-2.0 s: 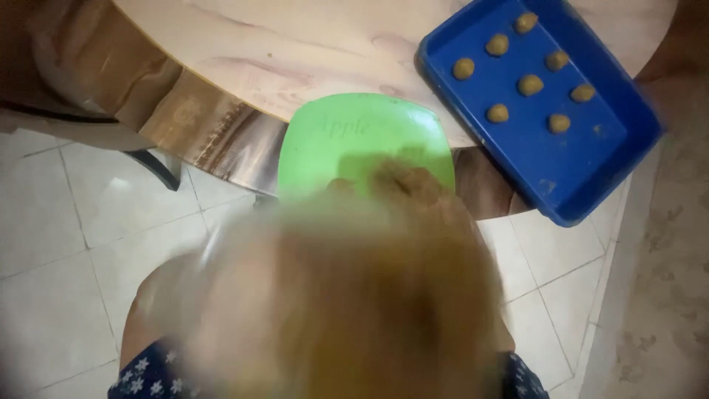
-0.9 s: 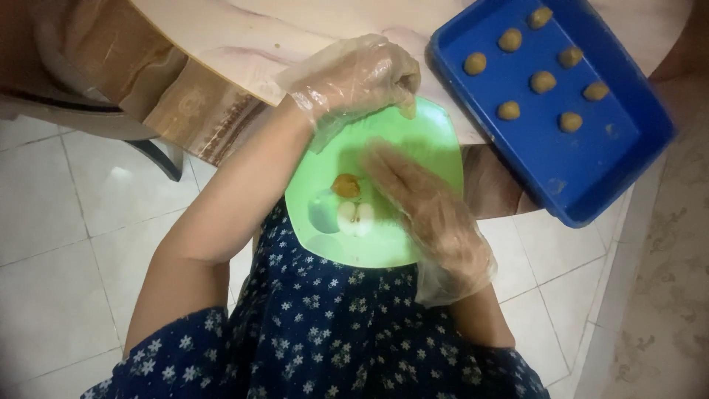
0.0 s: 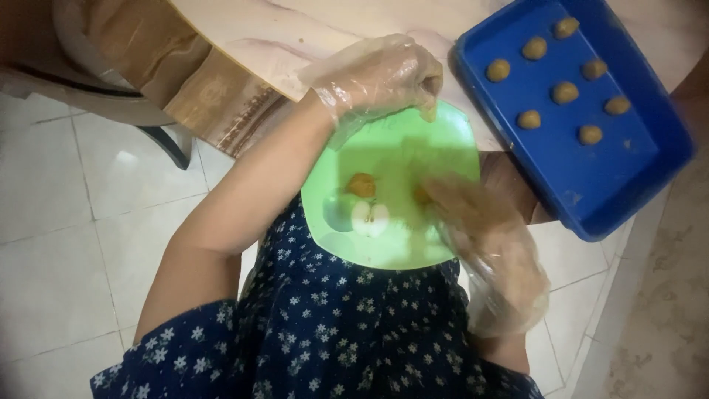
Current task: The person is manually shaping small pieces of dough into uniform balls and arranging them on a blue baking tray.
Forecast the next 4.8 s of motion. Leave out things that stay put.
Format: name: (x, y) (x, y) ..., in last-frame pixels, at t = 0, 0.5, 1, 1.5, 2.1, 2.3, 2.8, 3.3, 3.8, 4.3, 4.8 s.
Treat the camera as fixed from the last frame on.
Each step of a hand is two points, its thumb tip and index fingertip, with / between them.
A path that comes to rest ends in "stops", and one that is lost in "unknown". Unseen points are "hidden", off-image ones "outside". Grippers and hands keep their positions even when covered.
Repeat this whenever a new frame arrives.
right hand: (429, 167)/(406, 174) (394, 185)/(395, 153) (411, 222)/(410, 184) (401, 172)/(385, 166) (425, 180)/(393, 170) (406, 211)/(403, 188) (405, 183)/(385, 167) (409, 162)/(388, 159) (428, 172)/(427, 205) (446, 226)/(389, 152) (411, 167)/(408, 162)

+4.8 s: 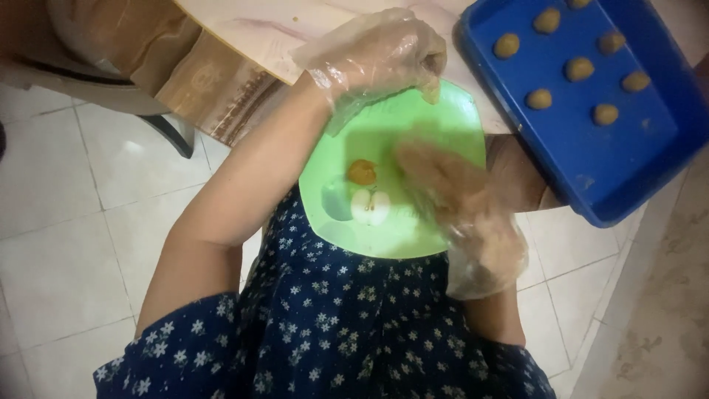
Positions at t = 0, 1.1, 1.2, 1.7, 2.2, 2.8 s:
right hand: (416, 151)/(412, 145) (423, 163)/(447, 142) (409, 158)/(410, 144) (406, 166)/(412, 169) (430, 217)/(437, 180) (423, 191)/(412, 175)

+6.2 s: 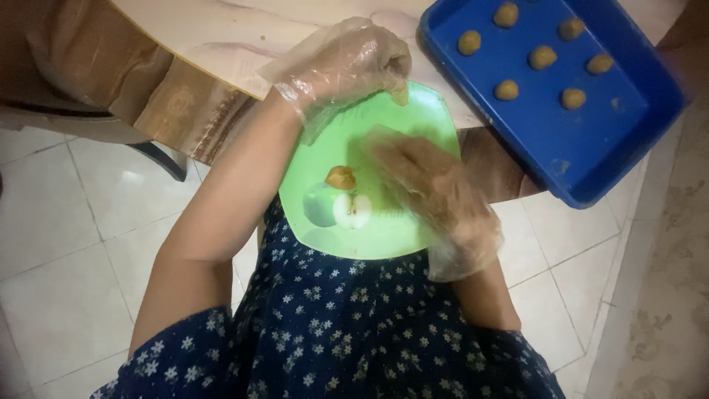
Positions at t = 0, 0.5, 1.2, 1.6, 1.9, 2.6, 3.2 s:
right hand: (400, 151)/(398, 136) (405, 174)/(401, 153) (389, 164)/(379, 140) (389, 160)/(378, 139) (391, 162)/(379, 141) (393, 157)/(377, 141) (417, 146)/(384, 130)

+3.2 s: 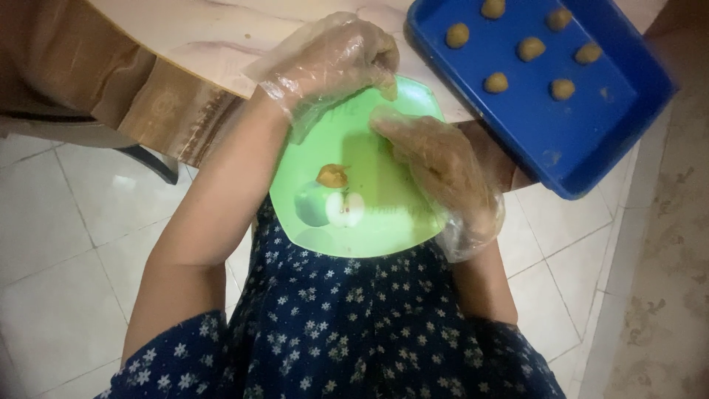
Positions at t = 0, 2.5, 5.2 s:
left hand: (389, 82)/(376, 90) (386, 106)/(390, 82) (383, 107)/(389, 83)
right hand: (412, 142)/(378, 125) (424, 154)/(396, 130) (413, 161)/(412, 165)

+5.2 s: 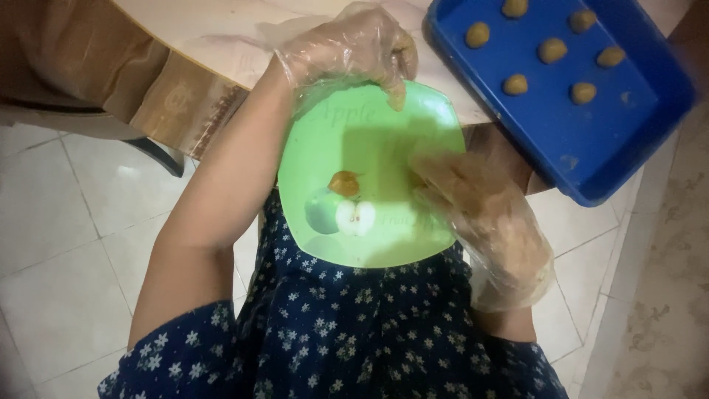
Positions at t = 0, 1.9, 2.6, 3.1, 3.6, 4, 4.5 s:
left hand: (399, 110)/(406, 85) (468, 235)/(524, 223) (465, 253)/(477, 238) (464, 244)/(490, 233) (364, 20)/(358, 23) (342, 22)/(346, 23) (362, 29)/(354, 32)
right hand: (430, 168)/(429, 172) (640, 138)/(576, 58) (632, 136)/(610, 54) (461, 103)/(481, 68) (382, 162)/(375, 141) (424, 171)/(428, 162) (422, 213)/(427, 192)

